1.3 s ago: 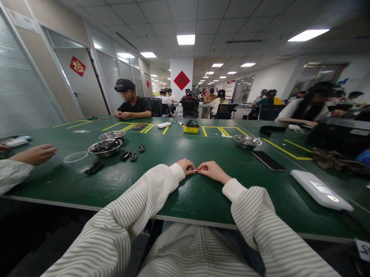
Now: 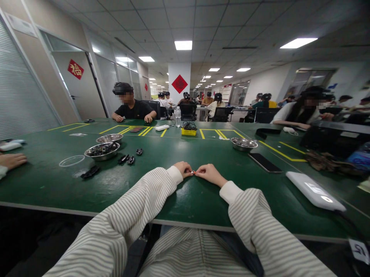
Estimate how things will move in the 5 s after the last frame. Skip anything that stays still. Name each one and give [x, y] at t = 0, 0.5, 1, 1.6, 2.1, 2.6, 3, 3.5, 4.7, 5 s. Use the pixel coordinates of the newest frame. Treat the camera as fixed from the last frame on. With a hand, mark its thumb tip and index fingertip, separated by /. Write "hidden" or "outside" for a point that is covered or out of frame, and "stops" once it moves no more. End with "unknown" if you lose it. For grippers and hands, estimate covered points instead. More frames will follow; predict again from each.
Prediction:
small orange piece: [195, 173] [194, 172] hidden hidden [159, 155] hidden hidden hidden [198, 168] [197, 169]
left hand: [192, 175]/[191, 172] [192, 174]/[193, 172] [165, 157]/[165, 157] [166, 154]/[165, 147] [184, 164]/[183, 159] [172, 155]/[166, 152] [175, 157]/[172, 154] [195, 176]/[200, 166] [188, 171]/[190, 169] [190, 170]/[191, 168]
right hand: [196, 174]/[196, 175] [197, 173]/[194, 173] [197, 173]/[194, 174] [197, 174]/[194, 174] [197, 173]/[194, 174] [197, 173]/[194, 174] [196, 173]/[194, 174] [198, 170]/[197, 165] [199, 170]/[197, 168] [198, 171]/[196, 169]

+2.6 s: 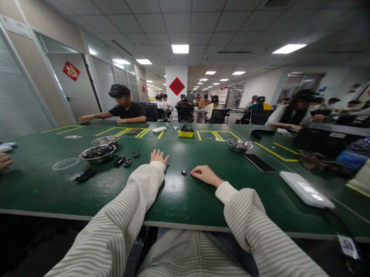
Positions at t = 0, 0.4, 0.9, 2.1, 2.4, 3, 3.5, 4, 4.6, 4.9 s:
small orange piece: hidden hidden hidden [194, 169] [194, 170] [192, 169] [191, 168] [180, 164] [168, 159] [161, 157]
left hand: [169, 157]/[162, 154] [172, 159]/[169, 156] [191, 177]/[196, 168] [185, 173]/[186, 171] [186, 172]/[188, 170] [190, 172]/[190, 169] [189, 173]/[191, 169] [164, 159]/[166, 159] [166, 158]/[167, 151] [188, 176]/[192, 173]
right hand: [193, 175]/[191, 176] [193, 174]/[191, 176] [195, 171]/[193, 166] [195, 171]/[194, 170] stops

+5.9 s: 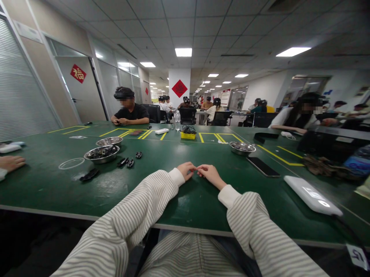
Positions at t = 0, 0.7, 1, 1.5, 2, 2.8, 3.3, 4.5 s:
left hand: [192, 173]/[197, 171] [190, 177]/[190, 174] [192, 178]/[192, 176] [192, 178]/[192, 175] [193, 175]/[193, 172] [194, 174]/[193, 171] [193, 174]/[193, 171] [166, 160]/[166, 160]
right hand: [199, 170]/[196, 170] [196, 179]/[193, 174] [195, 178]/[194, 176] stops

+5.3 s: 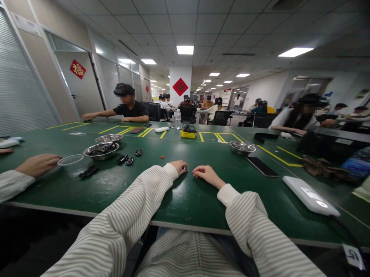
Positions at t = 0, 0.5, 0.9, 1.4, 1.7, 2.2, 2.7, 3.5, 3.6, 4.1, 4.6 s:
small orange piece: [162, 157] [173, 162] [181, 167] [193, 173] [194, 172] [195, 171] [195, 170] [193, 168] stops
left hand: [185, 171]/[187, 167] [164, 159]/[165, 158] [179, 162]/[180, 161] [192, 176]/[194, 172] [189, 175]/[188, 171] [190, 175]/[190, 172] [190, 173]/[193, 169] [191, 171]/[193, 168] stops

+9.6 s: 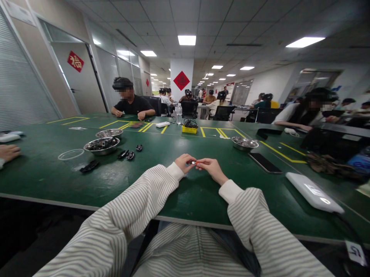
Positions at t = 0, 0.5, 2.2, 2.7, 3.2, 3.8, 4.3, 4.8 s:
small orange piece: [197, 163] [196, 163] [160, 151] hidden hidden hidden [193, 170] [193, 167]
left hand: [195, 165]/[196, 162] [196, 165]/[196, 161] [189, 170]/[192, 167] [169, 152]/[168, 149] [192, 164]/[194, 159] [194, 174]/[195, 162] [190, 171]/[191, 169] [192, 170]/[191, 167]
right hand: [198, 165]/[197, 162] [198, 165]/[196, 163] [199, 167]/[196, 166] [198, 167]/[196, 166] [199, 166]/[197, 165] [200, 167]/[197, 167] [195, 173]/[194, 171] [196, 169]/[194, 167]

